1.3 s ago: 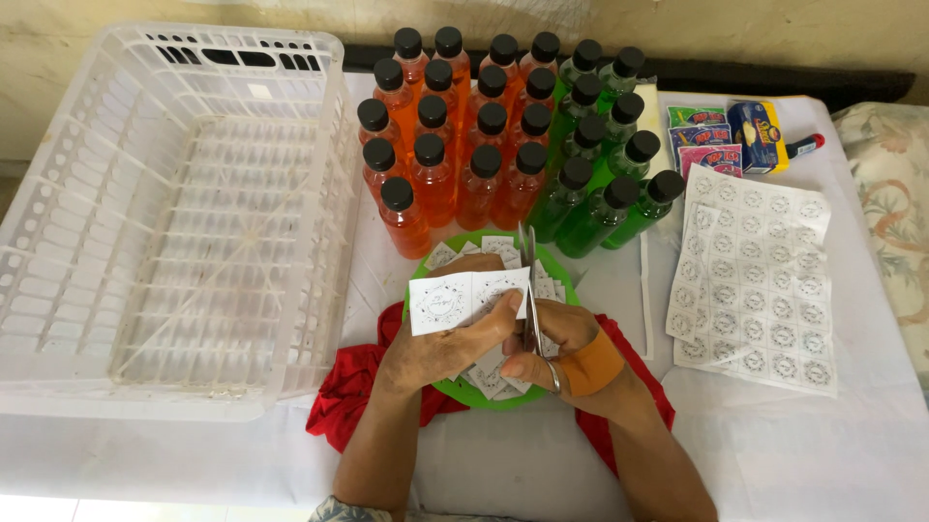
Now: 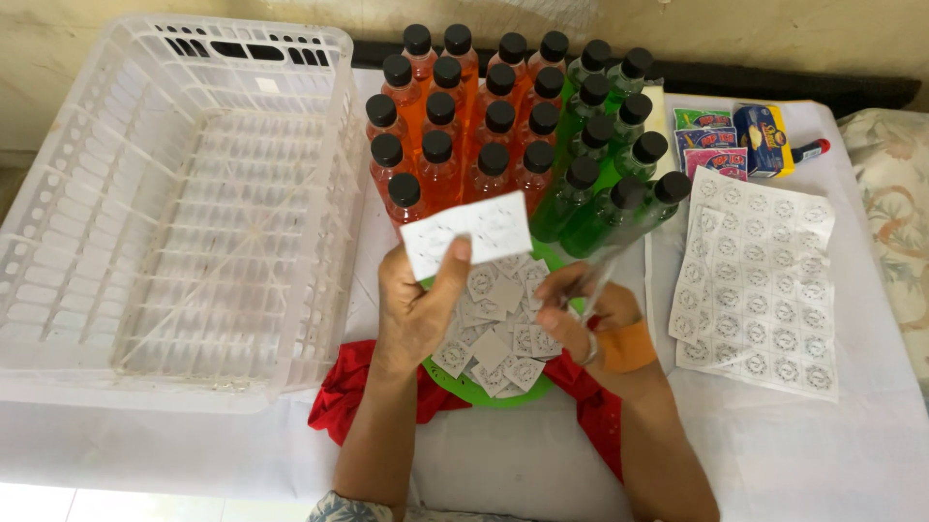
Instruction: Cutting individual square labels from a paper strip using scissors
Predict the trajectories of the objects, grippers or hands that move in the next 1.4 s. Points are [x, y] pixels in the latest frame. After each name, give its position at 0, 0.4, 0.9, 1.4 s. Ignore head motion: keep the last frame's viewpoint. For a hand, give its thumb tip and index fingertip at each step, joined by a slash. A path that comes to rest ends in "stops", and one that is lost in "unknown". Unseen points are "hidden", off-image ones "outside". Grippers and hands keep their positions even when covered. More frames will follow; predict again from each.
white paper label strip: [466, 235] [480, 236] [509, 246] [511, 255]
metal scissors: [595, 290] [517, 321] [533, 308] [523, 315]
left hand: [467, 246]/[489, 246] [480, 241]/[500, 243] [496, 255]/[509, 277] [501, 261]/[496, 286]
right hand: [543, 329]/[534, 300] [486, 388]/[493, 351] [499, 371]/[503, 339] [489, 386]/[497, 348]

